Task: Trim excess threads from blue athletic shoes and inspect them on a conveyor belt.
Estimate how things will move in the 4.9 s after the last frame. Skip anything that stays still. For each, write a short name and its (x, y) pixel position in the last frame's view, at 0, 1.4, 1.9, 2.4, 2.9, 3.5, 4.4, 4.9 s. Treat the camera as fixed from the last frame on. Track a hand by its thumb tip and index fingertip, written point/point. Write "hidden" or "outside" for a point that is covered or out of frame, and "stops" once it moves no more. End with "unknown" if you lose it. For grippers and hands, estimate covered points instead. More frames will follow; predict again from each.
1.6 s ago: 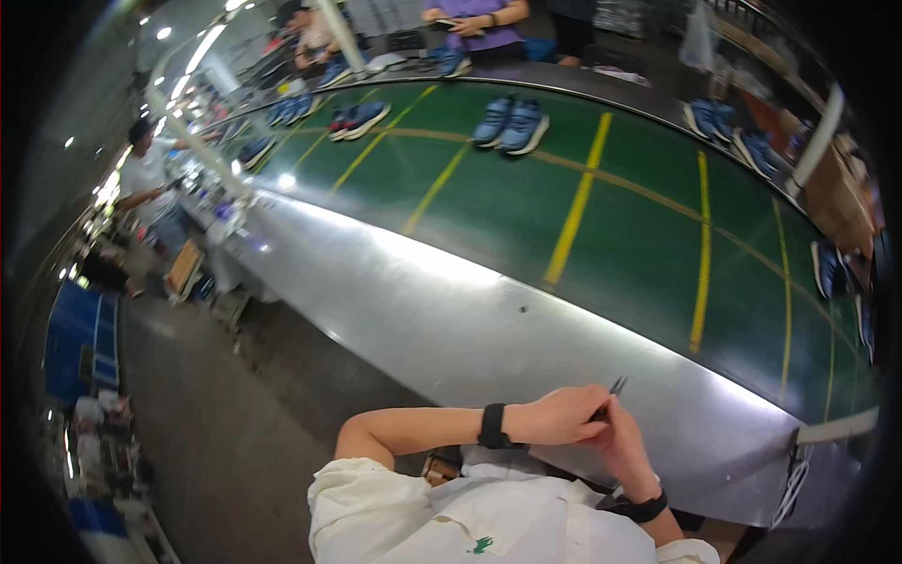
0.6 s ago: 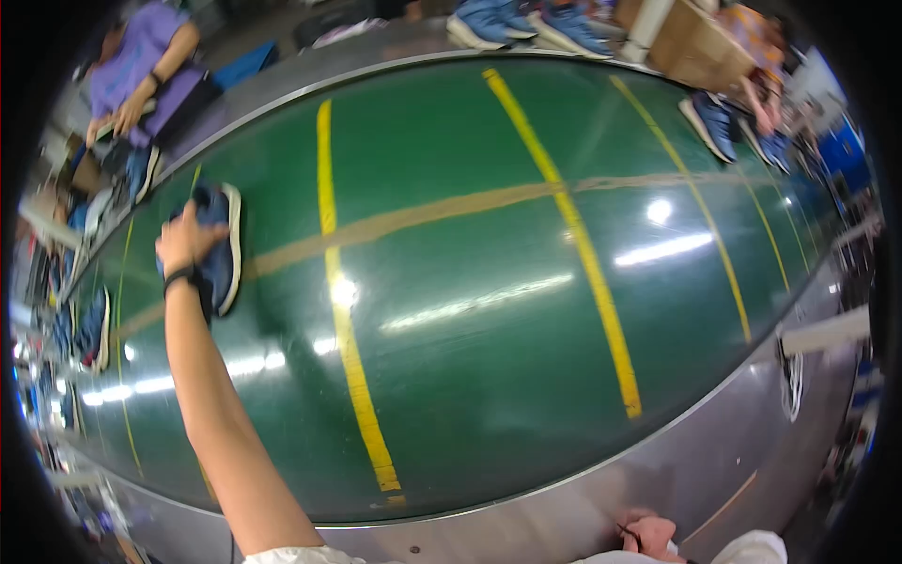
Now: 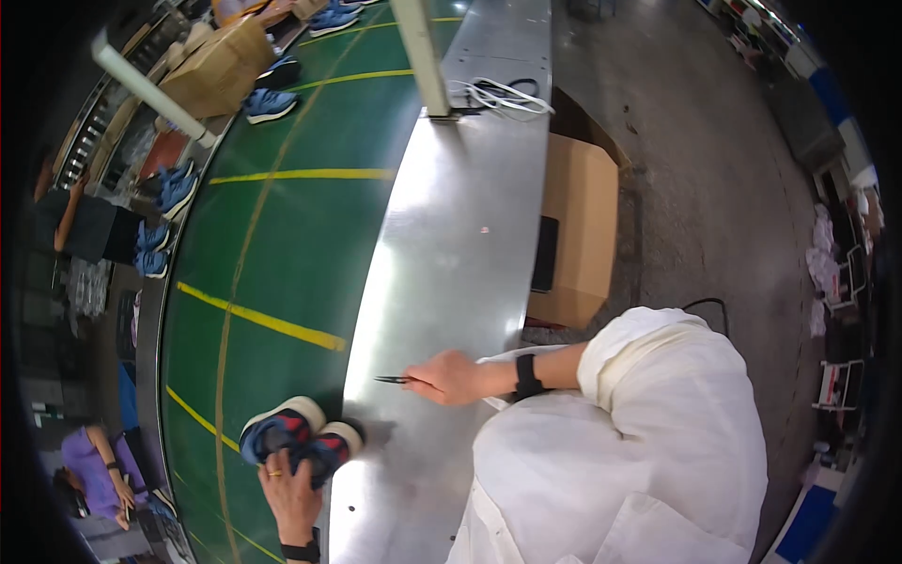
blue athletic shoe: (330, 453) (426, 477) (426, 479) (424, 480) (427, 486) (431, 482) (434, 469) (409, 438)
blue athletic shoe: (279, 430) (367, 430) (368, 433) (368, 432) (367, 445) (372, 437) (377, 423) (403, 384)
brown cardboard box: (575, 230) (553, 223) (554, 220) (567, 192) (557, 151) (567, 132) stops
black smartphone: (544, 254) (511, 243) (515, 239) (539, 204) (528, 152) (550, 126) stops
red plastic stool: hidden (581, 308) (580, 284) (578, 261) (576, 239) (548, 229) stops
left hand: (312, 478)/(306, 466) (399, 497)/(404, 475) (397, 497)/(402, 476) (394, 501)/(402, 476) (395, 510)/(399, 487) (401, 502)/(404, 482) (408, 491)/(410, 475) (416, 457)/(423, 447)
right hand: (413, 386)/(411, 382) (561, 298)/(549, 288) (570, 294)/(554, 286) (587, 255)/(573, 246) (567, 213)/(549, 210) (582, 220)/(577, 214) (545, 146)/(533, 137) (542, 195)/(531, 190)

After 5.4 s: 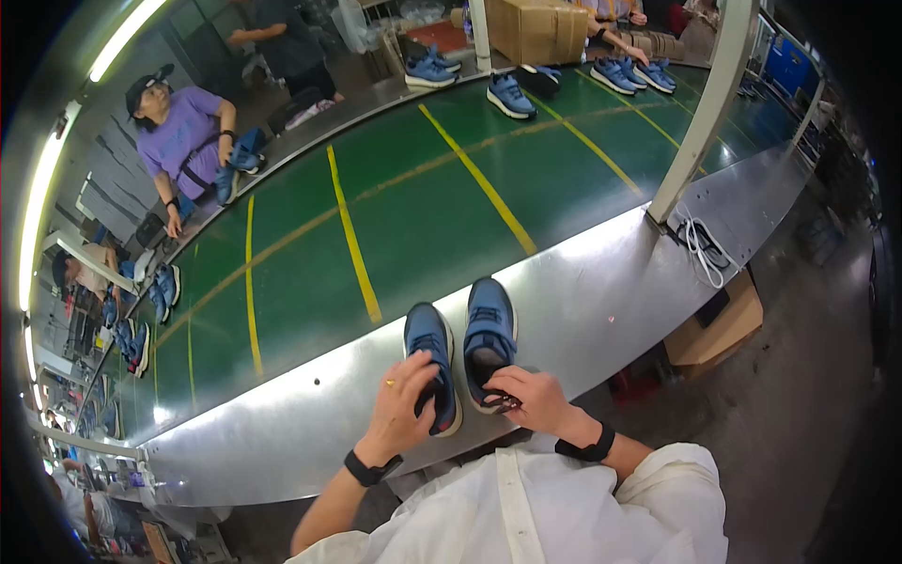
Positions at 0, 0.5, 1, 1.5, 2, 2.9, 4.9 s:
black thread snips: (500, 400) (518, 386) (538, 369) (460, 364) (400, 357) hidden hidden
blue athletic shoe: (430, 367) (439, 365) (451, 383) (447, 385) (472, 370) (443, 379) (411, 361)
blue athletic shoe: (490, 343) (572, 302) (586, 291) (586, 291) (586, 291) (586, 291) (578, 298)
left hand: (430, 402)/(441, 376) (430, 392)/(415, 359) (411, 384)/(420, 361) (438, 401)/(429, 385) (438, 404)/(432, 385) (434, 398)/(421, 383) (412, 390)/(389, 377)
right hand: (501, 399)/(491, 384) (568, 341)/(579, 326) (517, 360)/(510, 357) (465, 361)/(455, 349) (389, 367)/(408, 366) (451, 328)/(466, 342) (578, 317)/(587, 313)

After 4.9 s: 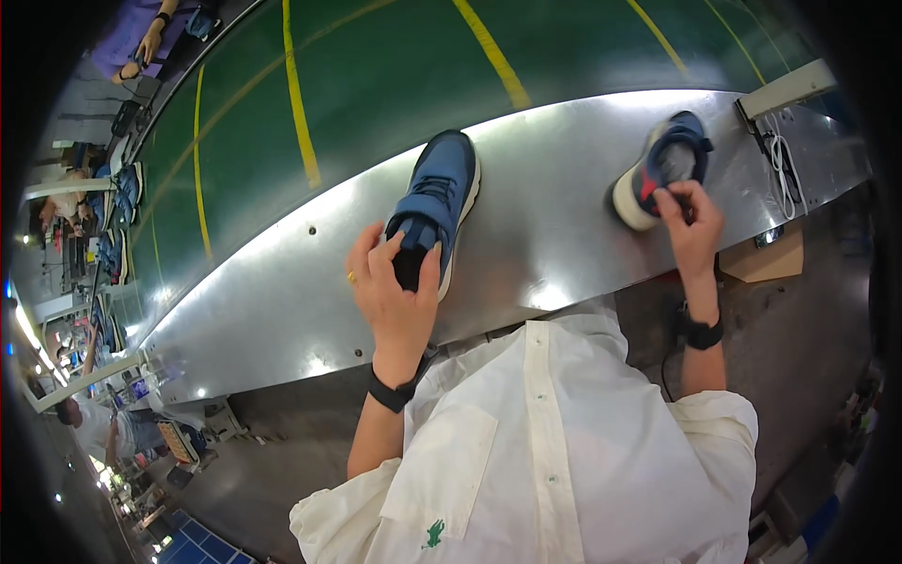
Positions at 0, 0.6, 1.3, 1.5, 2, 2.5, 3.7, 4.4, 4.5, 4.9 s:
black thread snips: hidden (565, 227) (582, 200) (570, 223) (573, 242) (566, 258) (604, 205) (627, 214) (635, 212) (695, 214)
blue athletic shoe: (433, 211) (435, 206) (435, 206) (435, 206) (435, 206) (435, 206) (461, 236) (446, 239) stops
blue athletic shoe: (664, 169) (512, 223) (518, 225) (516, 229) (516, 228) (516, 231) (531, 218) (563, 204) (573, 202) (580, 203)
left hand: (431, 252)/(400, 235) (509, 285)/(512, 255) (505, 280)/(527, 255) (507, 278)/(520, 255) (478, 268)/(505, 228) (478, 268)/(477, 228) (455, 273)/(429, 233) (590, 277)/(536, 199) (602, 268)/(543, 195) (605, 267)/(555, 196)
right hand: (658, 192)/(667, 191) (554, 231)/(543, 249) (562, 209)/(560, 213) (547, 231)/(547, 230) (538, 257)/(547, 242) (537, 280)/(541, 228) (603, 225)/(598, 185) (606, 222)/(608, 189) (619, 225)/(620, 194) (682, 224)/(694, 196)

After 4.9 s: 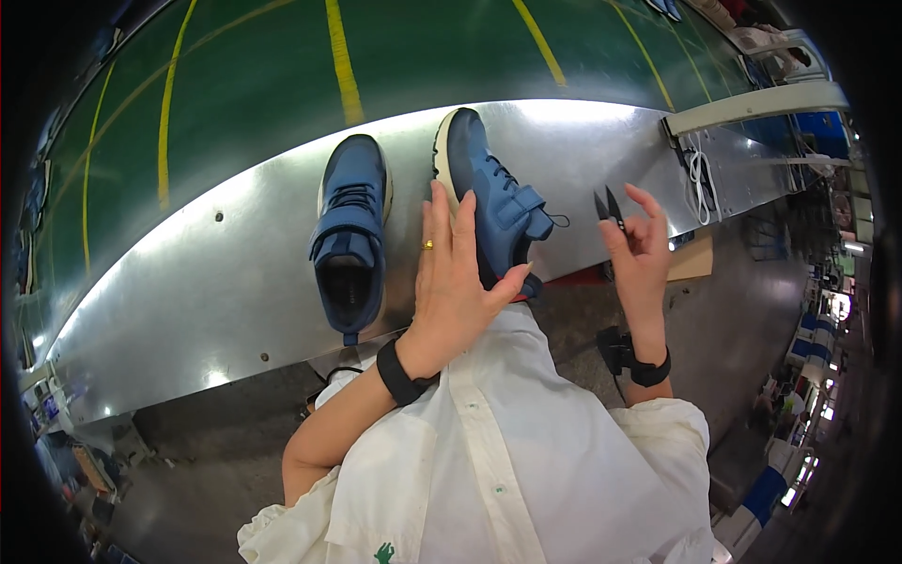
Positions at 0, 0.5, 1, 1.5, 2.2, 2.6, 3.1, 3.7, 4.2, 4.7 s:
black thread snips: (613, 217) (576, 235) (569, 232) (582, 224) (574, 214) (561, 217) (566, 216) (565, 211) (552, 170) (479, 189)
blue athletic shoe: (493, 202) (498, 202) (502, 202) (500, 202) (497, 201) (499, 198) (499, 200) (499, 201) (470, 205) (441, 212)
right hand: (599, 226)/(613, 200) (562, 244)/(569, 221) (562, 245)/(568, 222) (569, 232)/(579, 215) (567, 231)/(580, 211) (559, 234)/(572, 208) (567, 231)/(575, 203) (561, 225)/(569, 208) (543, 188)/(550, 175) (461, 208)/(467, 172)

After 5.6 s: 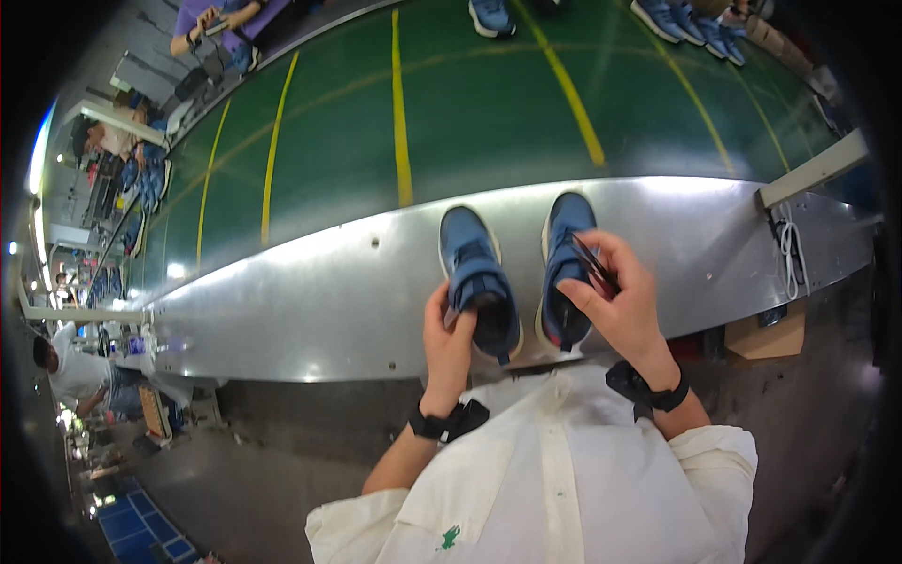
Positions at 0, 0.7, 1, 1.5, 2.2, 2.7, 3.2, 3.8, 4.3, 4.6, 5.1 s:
black thread snips: (596, 268) (610, 271) (657, 230) (671, 216) (688, 247) (680, 239) (679, 223) (713, 237) (699, 317) (647, 327) (596, 339)
blue athletic shoe: (478, 282) (514, 250) (481, 186) (380, 112) (353, 109) stops
blue athletic shoe: (568, 271) (571, 265) (540, 200) (420, 97) (393, 100) stops
blue athletic shoe: hidden outside outside outside outside (514, 31) (573, 64) (602, 245) (554, 294) (562, 310) (576, 325)
blue athletic shoe: (490, 16) (490, 16) (490, 16) (490, 16) (490, 16) (469, 42) (573, 42) (644, 279) stops
left hand: (474, 307)/(455, 280) (574, 356)/(560, 311) (544, 249)/(519, 220) (434, 58)/(427, 52) (525, 18)/(509, 13) (491, 8)/(461, 6) (553, 59)/(561, 46) (590, 352)/(611, 343) (524, 317)/(526, 295) (530, 352)/(533, 331) (539, 359)/(550, 338)
right hand: (578, 275)/(586, 246) (604, 270)/(603, 254) (648, 226)/(633, 226) (667, 210)/(667, 201) (680, 244)/(677, 234) (680, 240)/(678, 227) (676, 223)/(676, 212) (711, 217)/(689, 221) (690, 311)/(666, 300) (649, 339)/(648, 323) (588, 362)/(604, 325)

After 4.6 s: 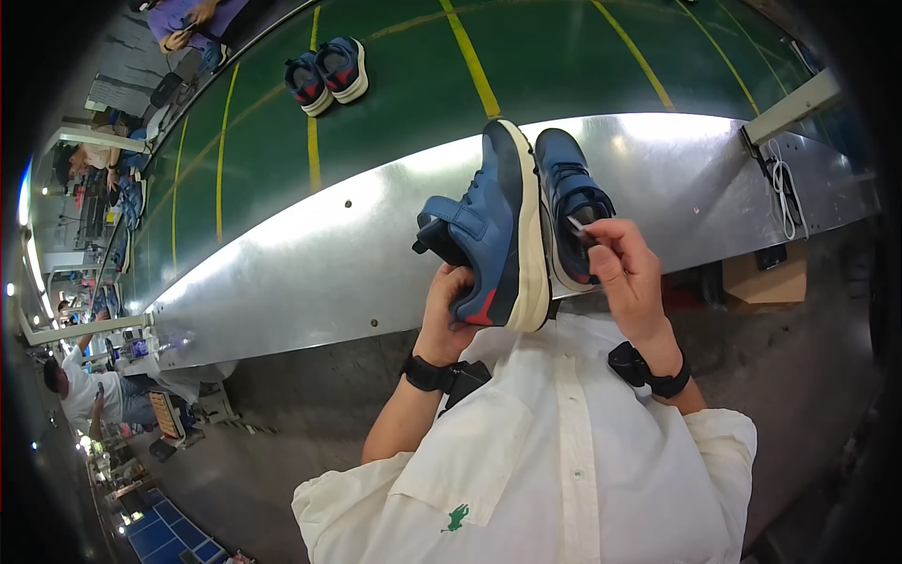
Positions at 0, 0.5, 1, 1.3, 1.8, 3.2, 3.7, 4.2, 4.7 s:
black thread snips: (586, 235) (522, 248) (572, 240) (537, 252) (562, 249) (521, 193) (536, 190) (536, 208) (487, 232)
blue athletic shoe: (492, 228) (502, 238) (476, 227) (484, 238) (463, 229) (469, 223) (468, 222) (463, 248) (452, 264)
left hand: (474, 281)/(477, 259) (479, 283)/(491, 263) (460, 276)/(458, 240) (460, 286)/(470, 262) (444, 284)/(437, 233) (435, 270)/(448, 262) (467, 261)/(456, 254) (496, 297)/(482, 282) (501, 306)/(492, 300)
right hand: (589, 247)/(589, 232) (517, 273)/(528, 232) (560, 254)/(568, 228) (528, 270)/(536, 235) (538, 267)/(545, 237) (494, 221)/(501, 211) (516, 206)/(518, 205) (516, 237)/(513, 221) (488, 254)/(477, 238)

